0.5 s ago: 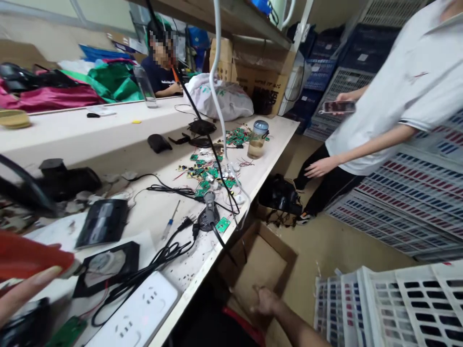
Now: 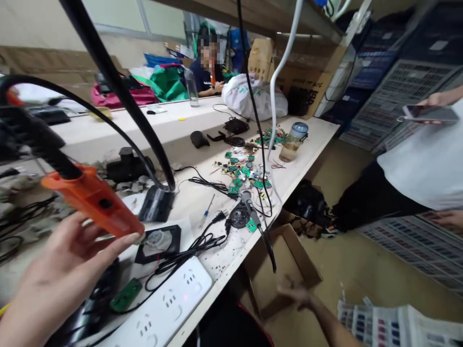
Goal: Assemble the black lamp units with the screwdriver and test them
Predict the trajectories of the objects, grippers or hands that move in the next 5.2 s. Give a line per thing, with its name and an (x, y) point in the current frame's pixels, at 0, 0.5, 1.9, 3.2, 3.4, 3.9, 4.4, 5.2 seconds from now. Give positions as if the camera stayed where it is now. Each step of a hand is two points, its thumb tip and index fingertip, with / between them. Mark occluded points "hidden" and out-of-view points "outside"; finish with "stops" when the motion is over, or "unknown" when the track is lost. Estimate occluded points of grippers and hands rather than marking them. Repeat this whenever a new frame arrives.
orange electric screwdriver: hidden hidden (75, 205) (80, 198) (78, 201) (103, 184) (123, 195) (123, 194)
right hand: (279, 286)/(281, 277) (316, 297)/(306, 285) (91, 196)/(66, 205) (109, 179)/(62, 222) (108, 180)/(66, 228) (122, 172)/(70, 208) (152, 183)/(104, 211) (145, 180)/(106, 209)

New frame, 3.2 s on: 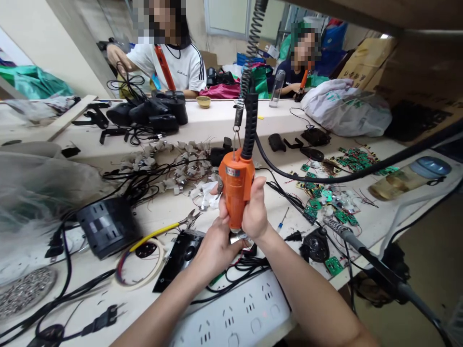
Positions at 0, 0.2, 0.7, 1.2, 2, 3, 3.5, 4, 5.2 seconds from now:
orange electric screwdriver: (236, 188) (235, 190) (275, 188) (279, 202) (273, 198) (287, 197) (282, 198) (296, 200) (310, 185)
motor assembly with white plate and wired green circuit board: (239, 238) (239, 238) (242, 236) (241, 236) (242, 236) (245, 237) (247, 233) (222, 229) (235, 237)
left hand: (240, 240)/(241, 230) (241, 239)/(241, 230) (243, 239)/(244, 228) (241, 239)/(245, 227) (244, 239)/(246, 228) (245, 240)/(247, 231) (245, 234)/(246, 230) (219, 238)/(218, 214) (230, 239)/(225, 231)
right hand: (266, 181)/(211, 199) (266, 181)/(213, 205) (305, 187)/(232, 195) (318, 203)/(246, 205) (304, 195)/(244, 202) (324, 200)/(252, 197) (311, 196)/(251, 202) (326, 201)/(269, 191) (246, 239)/(244, 227)

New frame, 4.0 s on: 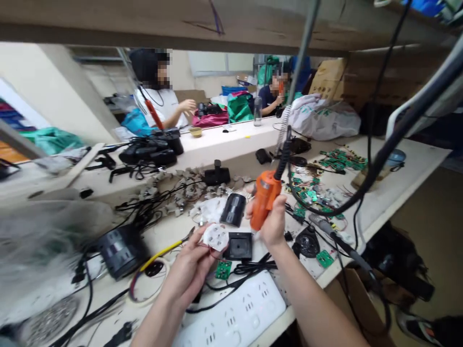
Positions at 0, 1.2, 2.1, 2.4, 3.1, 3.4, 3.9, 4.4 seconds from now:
orange electric screwdriver: (264, 200) (279, 187) stops
motor assembly with white plate and wired green circuit board: (216, 237) (225, 241) (239, 246) stops
black perforated disc: hidden hidden hidden outside outside outside (227, 241) (242, 239)
left hand: (212, 244)/(212, 225) (222, 243)/(217, 238) (231, 294)/(233, 284) outside outside outside (230, 251)/(227, 228) (239, 238)/(233, 234)
right hand: (283, 196)/(247, 197) (234, 240)/(234, 232) (246, 242)/(238, 235) (247, 240)/(243, 234) (254, 258)/(253, 248) (252, 260)/(250, 255) (240, 252)/(238, 226) (239, 251)/(241, 235)

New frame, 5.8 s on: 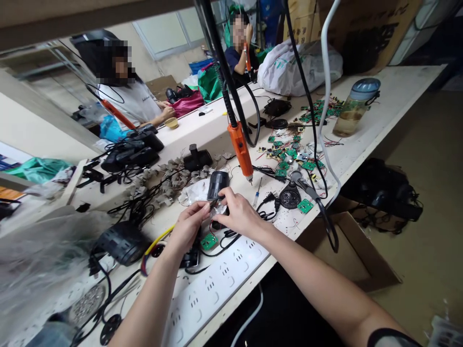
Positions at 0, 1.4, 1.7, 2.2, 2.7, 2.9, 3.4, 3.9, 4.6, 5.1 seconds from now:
orange electric screwdriver: (241, 149) (241, 149) (241, 149) (228, 146) (193, 185) (195, 189) (200, 190) (180, 209) (165, 215) (167, 218)
black perforated disc: (215, 205) (213, 211) (210, 213) (205, 218) (208, 233) (207, 235) (201, 231) (207, 231) (197, 231) (196, 231)
left hand: (211, 207)/(212, 207) (218, 216)/(219, 212) (215, 217)/(216, 213) (210, 226)/(212, 220) (210, 243)/(213, 235) (210, 245)/(214, 236) (207, 235)/(201, 222) (208, 231)/(207, 222) (202, 230)/(203, 225) (202, 232)/(203, 227)
right hand: (215, 216)/(218, 196) (224, 216)/(222, 204) (234, 205)/(233, 194) (211, 158)/(225, 143) (192, 189)/(198, 180) (190, 194)/(198, 185) (200, 196)/(204, 183) (195, 205)/(200, 189) (180, 219)/(189, 202) (184, 221)/(191, 201)

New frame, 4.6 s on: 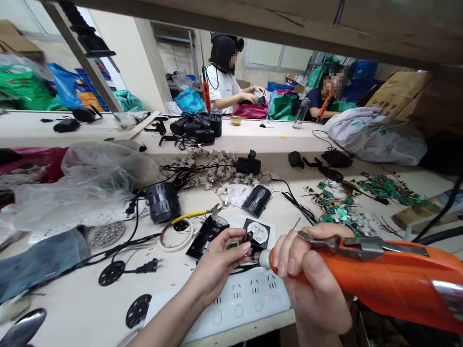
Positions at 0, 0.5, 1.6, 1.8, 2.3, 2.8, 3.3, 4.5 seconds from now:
orange electric screwdriver: (376, 270) (369, 271) (311, 179) (299, 181) (298, 187) (294, 189) (270, 183) (280, 187)
black perforated disc: (246, 240) (246, 240) (258, 229) stops
left hand: (255, 244)/(246, 234) (255, 247)/(246, 237) (260, 239)/(261, 220) (259, 239)/(260, 224) (259, 241)/(261, 226) (260, 241)/(261, 227) (260, 245)/(260, 227) (264, 248)/(261, 229)
right hand: (313, 251)/(321, 237) (315, 255)/(322, 237) (342, 178)/(286, 165) (325, 181)/(277, 174) (326, 190)/(273, 180) (317, 190)/(278, 181) (293, 184)/(254, 181) (310, 191)/(261, 189)

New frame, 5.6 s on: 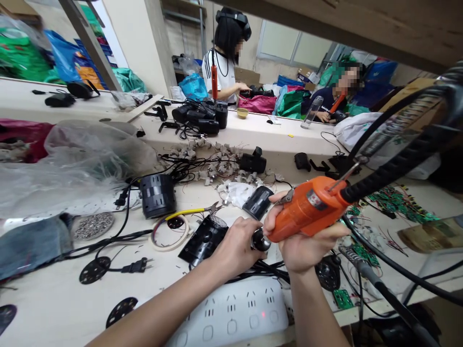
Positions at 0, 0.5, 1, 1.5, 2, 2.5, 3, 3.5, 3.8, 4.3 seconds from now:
orange electric screwdriver: hidden hidden (332, 203) (299, 213) stops
motor assembly with white plate and wired green circuit board: (260, 242) (262, 242) (258, 238) (250, 255) (246, 227) (212, 243) (201, 257) (202, 257) (200, 261) (198, 264)
black perforated disc: (260, 239) (262, 238) (259, 232) (251, 247) (241, 220) (223, 234) (205, 248) (205, 248) (204, 251) (203, 253)
open black lamp housing half shell: (203, 241) (203, 241) (203, 241) (203, 241) (204, 245) (191, 262) (185, 278) (188, 278) (190, 279) (188, 283)
left hand: (264, 255)/(263, 237) (264, 255)/(264, 234) (260, 249)/(260, 221) (251, 276)/(247, 238) (197, 248)/(195, 232) (188, 250)/(193, 242) (168, 251)/(191, 237) stops
right hand: (339, 217)/(274, 201) (372, 225)/(288, 194) (311, 218)/(324, 210) (264, 269)/(251, 265) (240, 239)/(248, 235) (217, 245)/(225, 244) (212, 257)/(217, 256) (212, 256)/(217, 258) (213, 259)/(214, 261) (211, 260)/(213, 267)

